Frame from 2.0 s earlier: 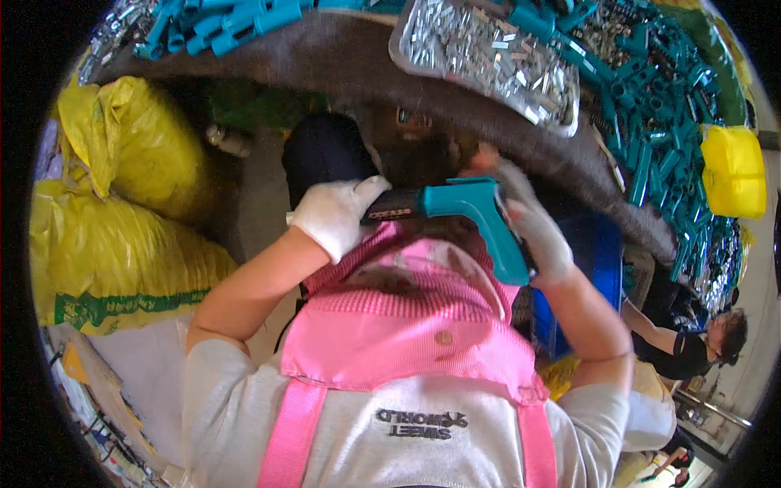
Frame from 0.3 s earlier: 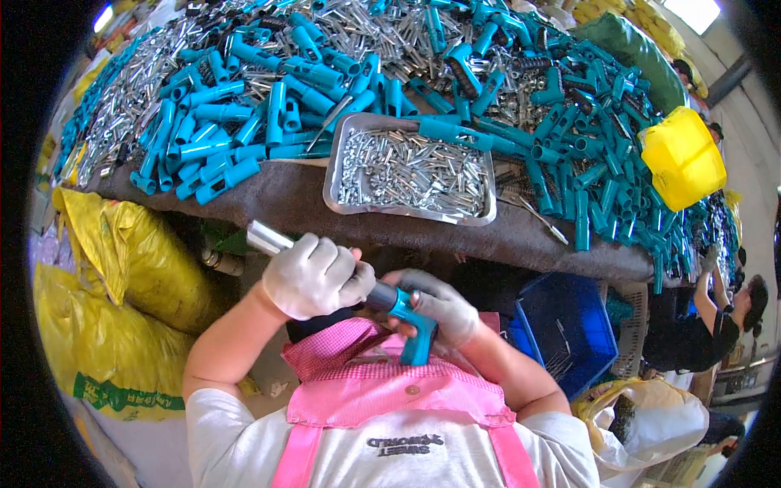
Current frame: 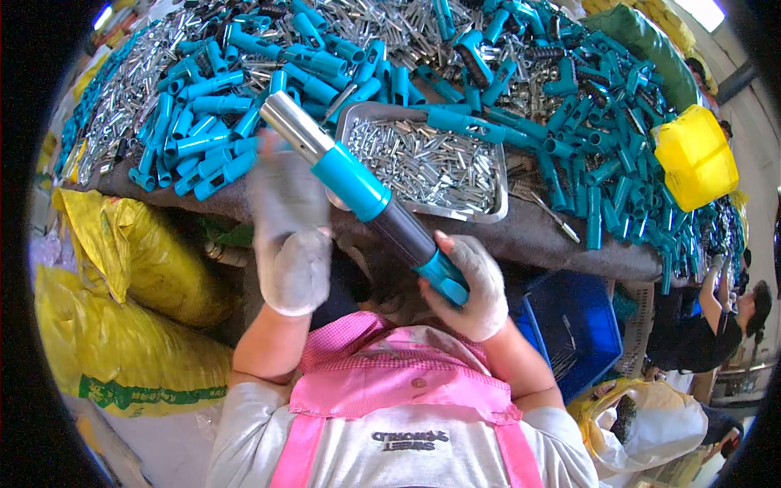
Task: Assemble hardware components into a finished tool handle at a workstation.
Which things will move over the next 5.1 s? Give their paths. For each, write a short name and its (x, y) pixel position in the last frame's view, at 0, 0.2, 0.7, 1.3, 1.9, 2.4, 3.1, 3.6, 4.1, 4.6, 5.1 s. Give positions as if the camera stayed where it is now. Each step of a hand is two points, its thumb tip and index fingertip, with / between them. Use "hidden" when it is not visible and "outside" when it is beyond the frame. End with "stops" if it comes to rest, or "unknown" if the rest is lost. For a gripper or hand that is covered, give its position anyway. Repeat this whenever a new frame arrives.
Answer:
teal and black tool handle with metal tube: (378, 210) (366, 217) (330, 222) (378, 260) (361, 325) (327, 316) (337, 330) (328, 319) stops
small metal end fitting: hidden hidden (528, 84) (454, 215) (443, 284) (456, 288) (441, 319) (430, 293) (438, 298) (429, 307) (430, 305)
left hand: (326, 208)/(267, 143) (342, 156)/(341, 151) (283, 167)/(320, 153) (398, 262)/(410, 250) (393, 309)/(410, 305) (385, 314)/(384, 288) (394, 333)/(403, 311) (382, 320)/(390, 301) (376, 321)/(380, 295) (377, 326)/(383, 304) (378, 323)/(384, 306)
right hand: (425, 289)/(432, 236) (404, 289)/(398, 242) (521, 101)/(532, 83) (489, 202)/(469, 185) (469, 289)/(442, 291) (449, 299)/(442, 277) (441, 327)/(432, 309) (440, 306)/(426, 292) (439, 306)/(425, 284) (438, 314)/(422, 293) (433, 320)/(427, 294)

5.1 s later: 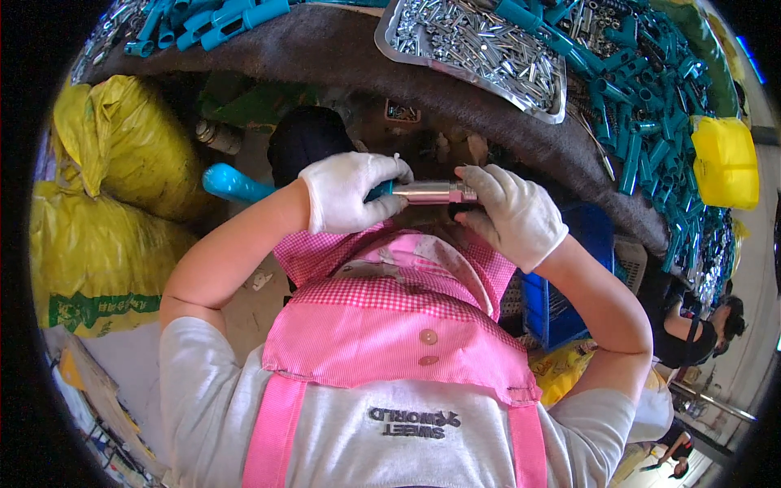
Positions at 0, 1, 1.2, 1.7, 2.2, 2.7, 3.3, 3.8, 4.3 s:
teal and black tool handle with metal tube: (342, 192) (312, 175) (318, 158) (303, 181) (305, 170) (307, 168) (306, 185) (307, 188) (321, 194)
small metal end fitting: (466, 193) hidden hidden hidden hidden hidden hidden hidden (446, 171)
left hand: (401, 205)/(409, 187) (400, 208)/(412, 188) (397, 218)/(411, 205) (393, 213)/(403, 190) (387, 216)/(400, 201) (389, 223)/(397, 206) (392, 219)/(401, 201) (393, 217)/(398, 198) (394, 189)/(403, 173)
right hand: (468, 211)/(465, 180) (446, 220)/(457, 198) (436, 238)/(447, 231) (436, 215)/(450, 199) (427, 235)/(439, 228) (427, 244)/(442, 229) (433, 232)/(442, 223) (439, 217)/(448, 208) (445, 207)/(427, 184)

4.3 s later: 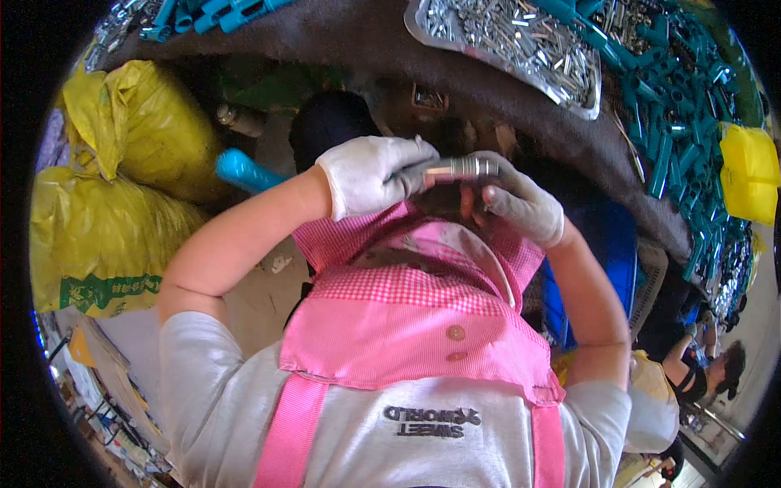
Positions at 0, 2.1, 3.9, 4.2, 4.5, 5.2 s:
teal and black tool handle with metal tube: (348, 183) (429, 194) (405, 392) (401, 370) (406, 364) hidden
left hand: (424, 183)/(433, 166) (442, 174)/(444, 177) unknown
right hand: (477, 204)/(458, 179) (439, 205)/(443, 203) (414, 398)/(420, 400) (424, 372)/(425, 375) (440, 369)/(436, 371) (570, 289)/(566, 281)

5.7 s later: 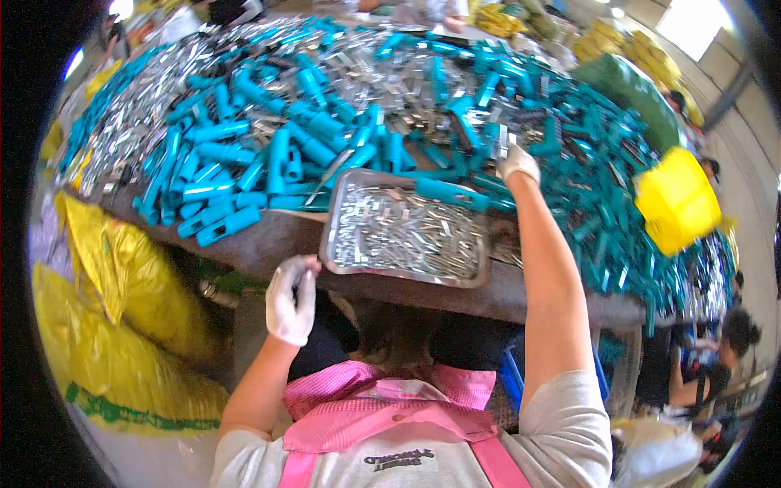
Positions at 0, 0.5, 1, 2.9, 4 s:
slotted metal tube with insert: (503, 142) (542, 135) (516, 161) (438, 366) (435, 359)
left hand: (307, 275)/(314, 266) (307, 220)/(299, 211) (325, 238)/(331, 223) (442, 362)/(452, 360) (433, 351)/(439, 349)
right hand: (502, 157)/(508, 155) (525, 145)/(540, 148) (504, 164)/(503, 159) (463, 350)/(461, 334) (530, 413)/(532, 410)

